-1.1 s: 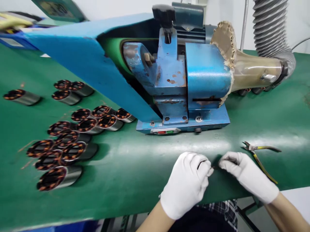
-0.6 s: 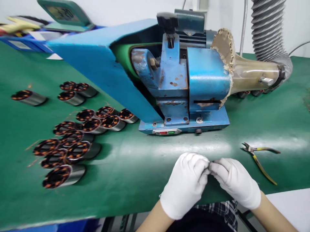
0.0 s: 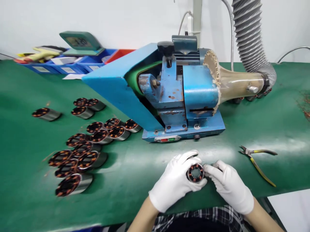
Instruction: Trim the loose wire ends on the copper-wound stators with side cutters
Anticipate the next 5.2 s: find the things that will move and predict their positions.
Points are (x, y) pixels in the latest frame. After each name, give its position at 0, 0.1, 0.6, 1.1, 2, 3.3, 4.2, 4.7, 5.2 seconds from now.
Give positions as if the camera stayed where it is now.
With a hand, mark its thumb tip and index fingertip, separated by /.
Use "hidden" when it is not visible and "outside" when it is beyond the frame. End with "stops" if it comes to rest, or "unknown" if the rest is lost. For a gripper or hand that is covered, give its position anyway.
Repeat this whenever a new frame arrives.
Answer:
yellow-handled side cutters: (253, 157) (253, 157) (253, 157) (253, 157) (253, 157) (231, 198) (233, 182) outside (255, 152)
copper-wound stator: (196, 173) (197, 176) (202, 187) (203, 183) (197, 177) hidden (200, 176) (189, 176) (201, 178)
left hand: (199, 181)/(200, 164) (203, 180)/(203, 164) (201, 190)/(215, 178) (211, 190)/(212, 173) (204, 181)/(206, 169) (207, 183)/(215, 184) (204, 173)/(205, 167) (189, 179)/(193, 159) (218, 198)/(207, 172)
right hand: (211, 172)/(202, 171) (214, 172)/(204, 172) (215, 176)/(218, 190) (219, 176)/(214, 173) (205, 170)/(207, 180) (227, 203)/(221, 202) (229, 181)/(224, 186) (299, 116)/(292, 116) (251, 153)/(253, 143)

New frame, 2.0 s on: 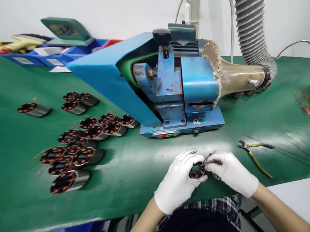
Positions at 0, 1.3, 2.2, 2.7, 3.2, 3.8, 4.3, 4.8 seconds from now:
yellow-handled side cutters: (253, 150) (230, 189) (232, 174) outside (252, 146) (262, 148) stops
copper-wound stator: (197, 170) hidden (199, 169) (188, 170) (201, 171) (215, 178) (215, 182) (216, 186)
left hand: (203, 174)/(205, 163) (207, 176)/(214, 177) (203, 167)/(204, 161) (188, 173)/(192, 154) (217, 190)/(206, 165) (223, 173)/(227, 169) unknown
right hand: (204, 164)/(206, 174) (225, 194)/(220, 193) (228, 174)/(223, 179) (296, 110)/(289, 110) (248, 147)/(251, 137) (224, 165)/(225, 171) (217, 180)/(219, 184) (230, 157)/(229, 158)

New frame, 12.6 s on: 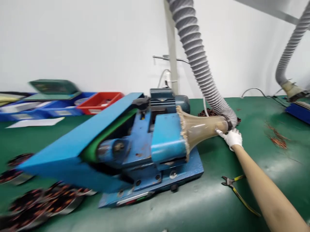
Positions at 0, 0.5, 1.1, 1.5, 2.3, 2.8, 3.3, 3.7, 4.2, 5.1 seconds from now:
copper-wound stator: outside outside (185, 228) outside outside outside outside outside outside outside
right hand: (226, 133)/(230, 130) (174, 169)/(174, 166) outside/(179, 217) (199, 210)/(198, 208) (197, 227)/outside outside/(177, 226) outside (198, 227)/outside outside/(188, 226) (219, 229)/(214, 222)

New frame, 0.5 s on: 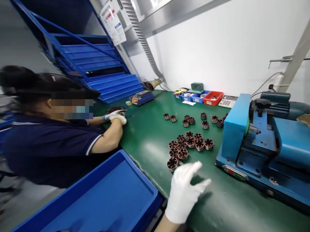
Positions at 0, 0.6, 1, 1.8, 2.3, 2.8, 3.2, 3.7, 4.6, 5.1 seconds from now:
copper-wound stator: (183, 155) (263, 226) outside outside outside outside outside outside outside outside
left hand: (205, 179)/(201, 168) outside/(250, 197) outside/(275, 207) outside/(272, 216) outside/(269, 197) outside/(270, 196) outside/(276, 229) outside/(294, 223) outside outside/(275, 223)
right hand: (266, 167)/(264, 165) outside/(262, 209) (309, 229)/(303, 227) outside (269, 221)/(267, 213) (267, 222)/(265, 217) outside outside/(285, 227) outside outside

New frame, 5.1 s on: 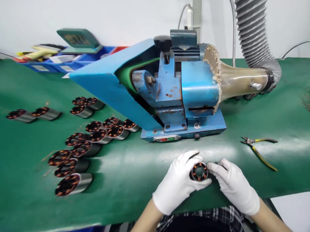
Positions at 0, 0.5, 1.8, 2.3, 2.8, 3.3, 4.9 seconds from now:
yellow-handled side cutters: (254, 146) (254, 146) (254, 146) (255, 146) (261, 167) (227, 194) (265, 153)
copper-wound stator: (200, 172) (206, 189) (203, 177) (199, 177) hidden hidden hidden
left hand: (207, 182)/(203, 161) (215, 195)/(214, 176) (204, 179)/(208, 168) (208, 187)/(208, 166) (205, 181)/(213, 181) (206, 181)/(213, 183) unknown
right hand: (217, 170)/(207, 167) (218, 172)/(220, 186) (209, 166)/(209, 180) (253, 152)/(250, 142) (249, 170)/(247, 162) (221, 203)/(218, 192) (264, 154)/(259, 140)

